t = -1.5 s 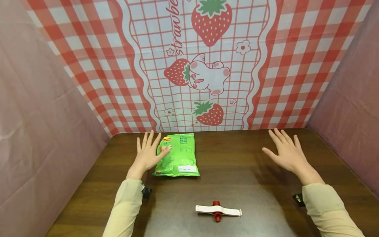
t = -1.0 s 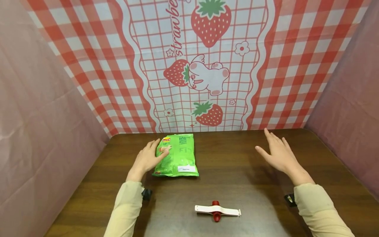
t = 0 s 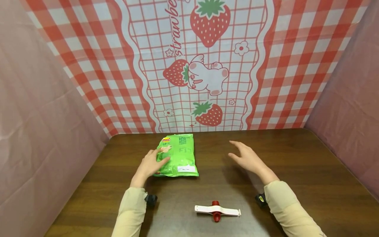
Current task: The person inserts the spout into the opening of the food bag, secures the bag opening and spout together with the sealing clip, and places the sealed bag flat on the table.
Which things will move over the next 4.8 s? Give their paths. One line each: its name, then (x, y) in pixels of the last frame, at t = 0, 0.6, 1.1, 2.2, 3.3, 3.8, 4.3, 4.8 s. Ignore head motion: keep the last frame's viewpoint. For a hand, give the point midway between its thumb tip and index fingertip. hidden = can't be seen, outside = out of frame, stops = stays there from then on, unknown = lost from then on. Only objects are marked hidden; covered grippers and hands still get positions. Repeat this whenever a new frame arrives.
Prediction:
green snack bag: (176, 155) (176, 155) (176, 155) (182, 156) (190, 157) (194, 157) (199, 158) (204, 159)
left hand: (169, 152) (168, 155) (167, 156) (173, 157) (181, 158) (186, 159) (190, 161) (194, 162)
right hand: (232, 147) (219, 153) (209, 158) (203, 165) (211, 163) (215, 163) (220, 165) (224, 166)

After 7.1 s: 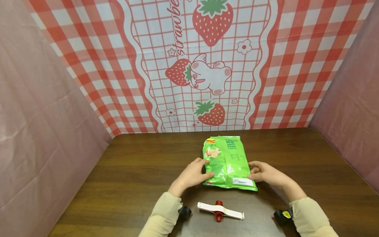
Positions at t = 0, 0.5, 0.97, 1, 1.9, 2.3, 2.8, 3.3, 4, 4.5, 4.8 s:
green snack bag: (227, 162) (233, 163) (237, 165) (238, 165) (247, 168) (250, 169) (254, 169) stops
left hand: (215, 166) (220, 168) (224, 170) (224, 170) (232, 173) (235, 174) (238, 176) (239, 176) (235, 176) (235, 178) (232, 177)
right hand: (249, 169) (256, 171) (261, 172) (262, 172) (271, 175) (275, 176) (279, 177) (280, 179) (278, 177) (279, 179) (277, 175)

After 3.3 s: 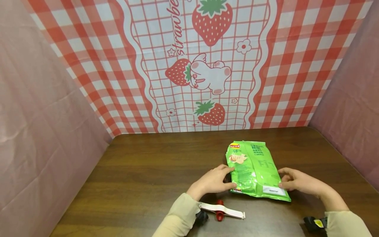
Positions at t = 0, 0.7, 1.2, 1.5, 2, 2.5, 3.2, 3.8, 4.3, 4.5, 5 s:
left hand: (239, 175) (235, 176) (236, 177) (233, 176) (223, 176) (216, 175) (210, 178) (210, 184) (213, 191) (214, 194) (215, 199)
right hand: (280, 178) (278, 176) (279, 178) (277, 174) (267, 173) (259, 175) (251, 184) (246, 192) (243, 200) (242, 202) (242, 207)

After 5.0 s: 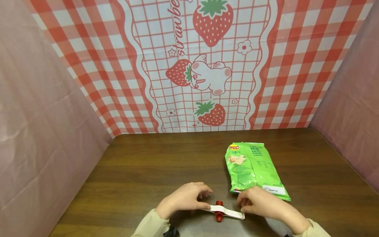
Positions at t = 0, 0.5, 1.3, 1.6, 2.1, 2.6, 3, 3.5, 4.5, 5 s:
white sealing clip: (221, 209) (221, 210) (220, 207) (220, 206) (220, 205) (219, 200) (218, 195) (215, 188) (212, 180) (211, 178)
red spout: (219, 213) (219, 212) (219, 211) (219, 210) (217, 205) (216, 199) (215, 195) (212, 188) (209, 179) (208, 177)
left hand: (214, 199) (215, 203) (212, 207) (212, 206) (212, 201) (210, 197) (210, 196) (208, 189) (205, 181) (204, 179)
right hand: (241, 208) (242, 211) (242, 215) (242, 214) (240, 207) (239, 201) (238, 195) (234, 186) (231, 180) (231, 176)

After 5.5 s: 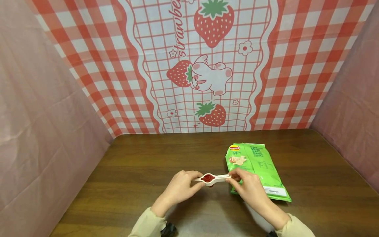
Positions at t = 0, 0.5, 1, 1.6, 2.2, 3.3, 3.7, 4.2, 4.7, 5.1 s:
white sealing clip: (211, 180) (212, 181) (211, 180) (211, 181) (208, 182) (204, 188) (204, 189) (203, 190) stops
red spout: (208, 178) (206, 179) (204, 178) (204, 178) (202, 180) (201, 182) (200, 184) stops
right hand: (230, 177) (228, 179) (228, 178) (227, 181) (224, 186) (221, 200) (219, 202) (218, 202) (219, 205) (219, 208)

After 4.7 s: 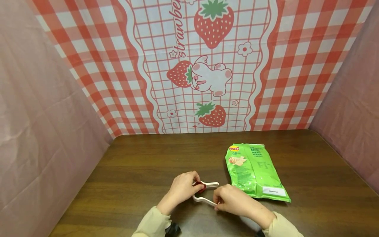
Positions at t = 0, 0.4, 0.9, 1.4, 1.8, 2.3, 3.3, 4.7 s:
right hand: (219, 206) (219, 208) (219, 210) (220, 211) (219, 210) (219, 210) (215, 211) (218, 184)

